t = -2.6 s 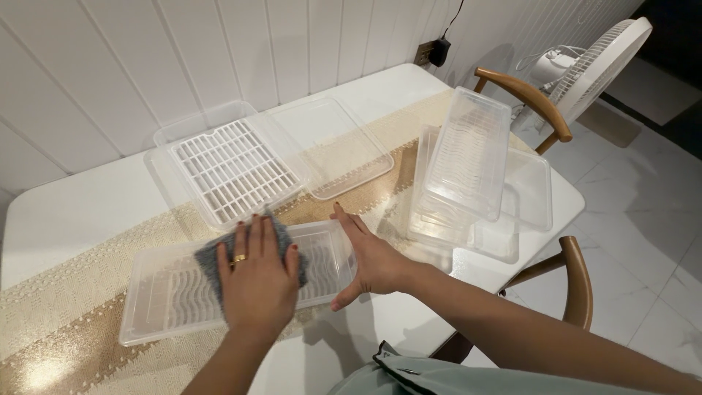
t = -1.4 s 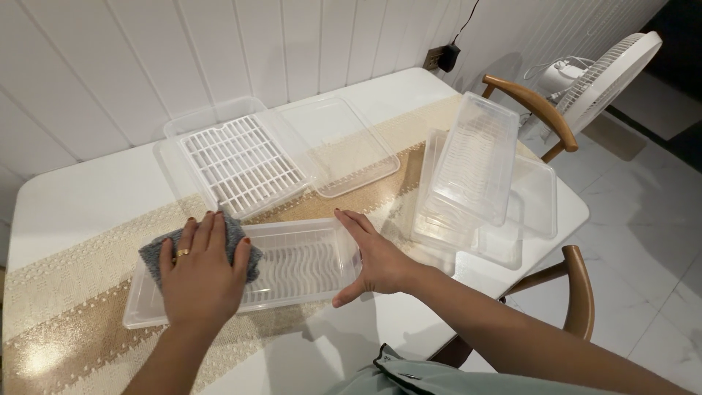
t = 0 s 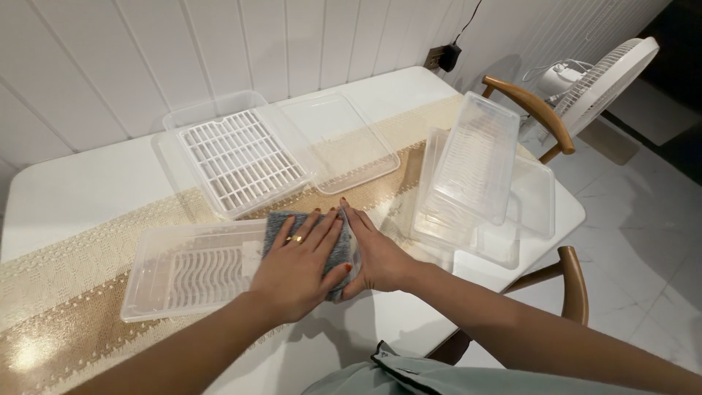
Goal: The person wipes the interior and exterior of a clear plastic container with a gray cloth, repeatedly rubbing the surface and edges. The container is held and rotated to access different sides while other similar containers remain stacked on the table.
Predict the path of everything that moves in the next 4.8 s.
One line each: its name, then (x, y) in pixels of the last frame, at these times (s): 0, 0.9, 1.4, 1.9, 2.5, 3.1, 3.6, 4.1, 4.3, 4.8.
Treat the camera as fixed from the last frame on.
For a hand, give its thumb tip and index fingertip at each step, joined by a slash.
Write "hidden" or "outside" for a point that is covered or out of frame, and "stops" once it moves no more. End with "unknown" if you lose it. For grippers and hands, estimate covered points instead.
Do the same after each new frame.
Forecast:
gray cloth: (308, 252) (152, 248) (143, 274) (268, 248) (311, 236) (173, 239) (165, 243) (295, 230) (320, 234) (245, 241)
left hand: (346, 268)/(334, 218) (199, 239)/(159, 211) (189, 259)/(136, 242) (314, 247)/(281, 212) (348, 243)/(329, 203) (222, 233)/(187, 205) (212, 228)/(175, 207) (337, 233)/(313, 199) (357, 239)/(340, 201) (287, 238)/(260, 202)
right hand: (336, 305)/(349, 197) (334, 308)/(340, 209) (335, 308)/(340, 207) (335, 304)/(350, 195) (339, 303)/(346, 203) (337, 305)/(337, 208) (337, 305)/(339, 207) (337, 305)/(346, 202) (341, 301)/(354, 191) (329, 305)/(350, 195)

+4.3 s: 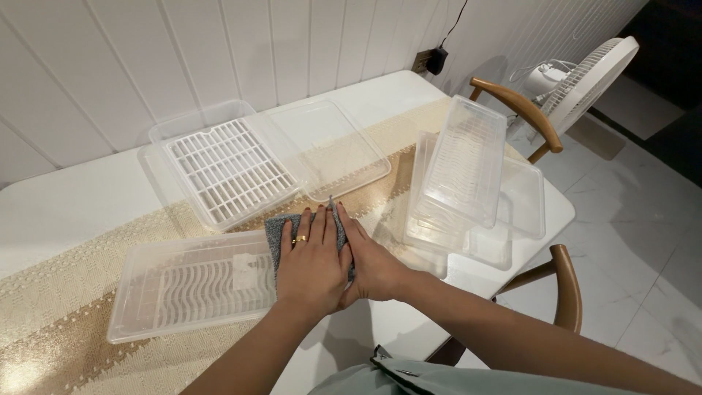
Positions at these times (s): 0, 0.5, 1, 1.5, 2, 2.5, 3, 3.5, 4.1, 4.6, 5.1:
long clear plastic container with wavy insert: (233, 281) (229, 279) (233, 285) (229, 281) (224, 283) (202, 272) (189, 261) (194, 267) (204, 269) (200, 271) (206, 262)
gray cloth: (310, 244) (234, 254) (142, 273) (306, 249) (190, 262) (133, 260) (251, 247) (256, 249) (102, 273) (273, 255) (112, 264)
left hand: (348, 247)/(329, 209) (276, 249)/(248, 214) (194, 254)/(156, 230) (343, 250)/(325, 215) (236, 250)/(207, 217) (176, 245)/(138, 222) (290, 241)/(264, 207) (289, 249)/(267, 214) (144, 260)/(106, 231) (306, 255)/(289, 220) (159, 250)/(125, 227)
right hand: (334, 311)/(343, 199) (321, 316)/(339, 203) (322, 322)/(340, 207) (323, 316)/(336, 203) (312, 315)/(323, 204) (289, 306)/(293, 198) (292, 294)/(263, 194) (297, 300)/(265, 206) (301, 305)/(277, 215) (309, 295)/(282, 192) (310, 292)/(292, 224)

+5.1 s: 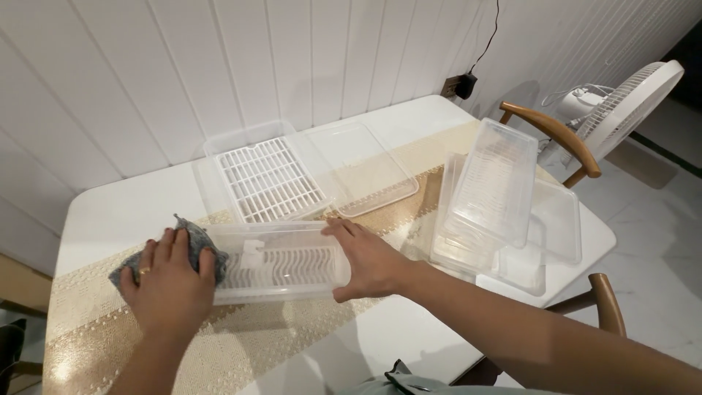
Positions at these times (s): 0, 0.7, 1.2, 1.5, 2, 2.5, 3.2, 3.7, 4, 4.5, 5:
long clear plastic container with wavy insert: (248, 263) (245, 269) (257, 272) (255, 281) stops
gray cloth: (169, 261) (190, 215) (293, 247) (292, 242) (261, 251) (217, 251) (210, 251) (280, 256) (273, 261) (192, 246) (314, 234)
left hand: (208, 252)/(181, 230) (177, 195)/(181, 204) (330, 252)/(314, 232) (325, 255)/(308, 240) (288, 255)/(274, 230) (260, 243)/(235, 225) (251, 254)/(228, 233) (304, 268)/(299, 241) (295, 281)/(291, 250) (215, 235)/(208, 247) (329, 231)/(317, 244)
right hand: (339, 299)/(326, 233) (331, 228)/(337, 242) (353, 246)/(354, 234) (338, 312)/(330, 229) (338, 313)/(329, 235) (338, 315)/(325, 239) (336, 317)/(329, 236) (335, 320)/(330, 238) (334, 319)/(328, 238) (334, 319)/(331, 235) (330, 315)/(347, 215)

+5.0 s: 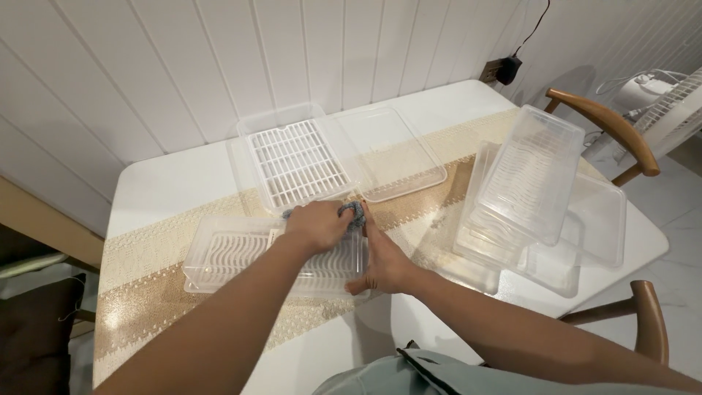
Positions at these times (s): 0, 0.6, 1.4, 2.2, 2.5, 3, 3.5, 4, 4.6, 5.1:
long clear plastic container with wavy insert: (275, 257) (268, 262) (267, 237) (274, 236) (276, 238) (276, 236) (276, 233) (271, 231) (272, 237) (296, 250)
gray cloth: (335, 214) (224, 220) (316, 229) (298, 216) (233, 204) (288, 214) (218, 192) (327, 217) (201, 199) (256, 222)
left hand: (350, 213)/(337, 224) (235, 215)/(223, 227) (349, 247)/(337, 207) (318, 229)/(308, 204) (259, 214)/(245, 192) (316, 228)/(299, 202) (245, 199)/(226, 186) (354, 237)/(340, 212) (222, 201)/(196, 189) (284, 228)/(274, 221)
right hand: (345, 293)/(368, 198) (345, 295)/(348, 216) (353, 234)/(343, 243) (358, 225)/(345, 253) (356, 226)/(344, 248) (359, 226)/(346, 236) (357, 226)/(345, 239) (362, 229)/(349, 241) (348, 238)/(357, 242) (368, 291)/(375, 220)

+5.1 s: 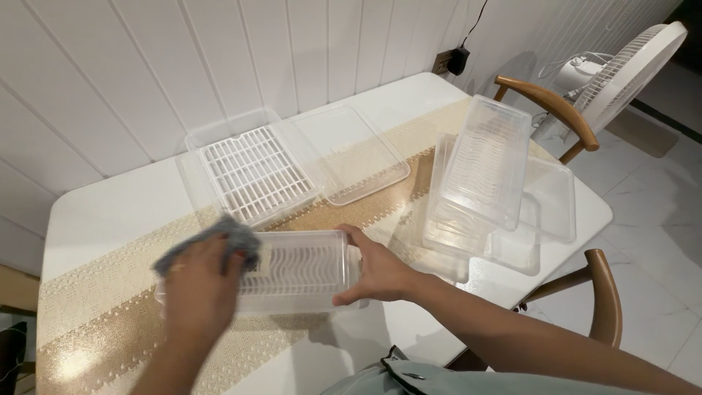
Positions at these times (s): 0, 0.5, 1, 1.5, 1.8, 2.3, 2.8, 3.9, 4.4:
gray cloth: (211, 248) (305, 244) (303, 244) (223, 241) (189, 249) (176, 285) (208, 237) (293, 256) (318, 245)
left hand: (242, 251)/(231, 244) (338, 246)/(331, 231) (320, 235)/(300, 239) (229, 224)/(215, 249) (191, 229)/(178, 246) (177, 270)/(147, 299) (210, 228)/(196, 241) (268, 247)/(267, 222) (269, 249)/(264, 240)
right hand: (338, 306)/(340, 229) (322, 314)/(332, 200) (322, 311)/(338, 200) (324, 313)/(326, 231) (324, 312)/(326, 232) (324, 312)/(325, 233) (327, 311)/(326, 231) (296, 263)/(293, 222) (318, 251)/(328, 221)

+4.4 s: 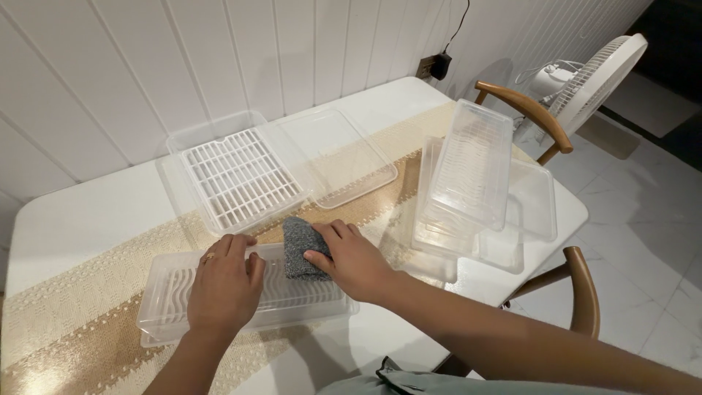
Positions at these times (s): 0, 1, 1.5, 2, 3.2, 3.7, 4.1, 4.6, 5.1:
gray cloth: (307, 249) (331, 273) (337, 281) (336, 277) (333, 279) (334, 279) (333, 275) (333, 279) (333, 270)
right hand: (307, 255)/(316, 225) (323, 285)/(349, 250) (329, 289)/(352, 281) (328, 289)/(349, 270) (323, 293)/(339, 270) (322, 290)/(347, 271) (325, 293)/(339, 257) (324, 292)/(348, 264) (320, 284)/(341, 228)

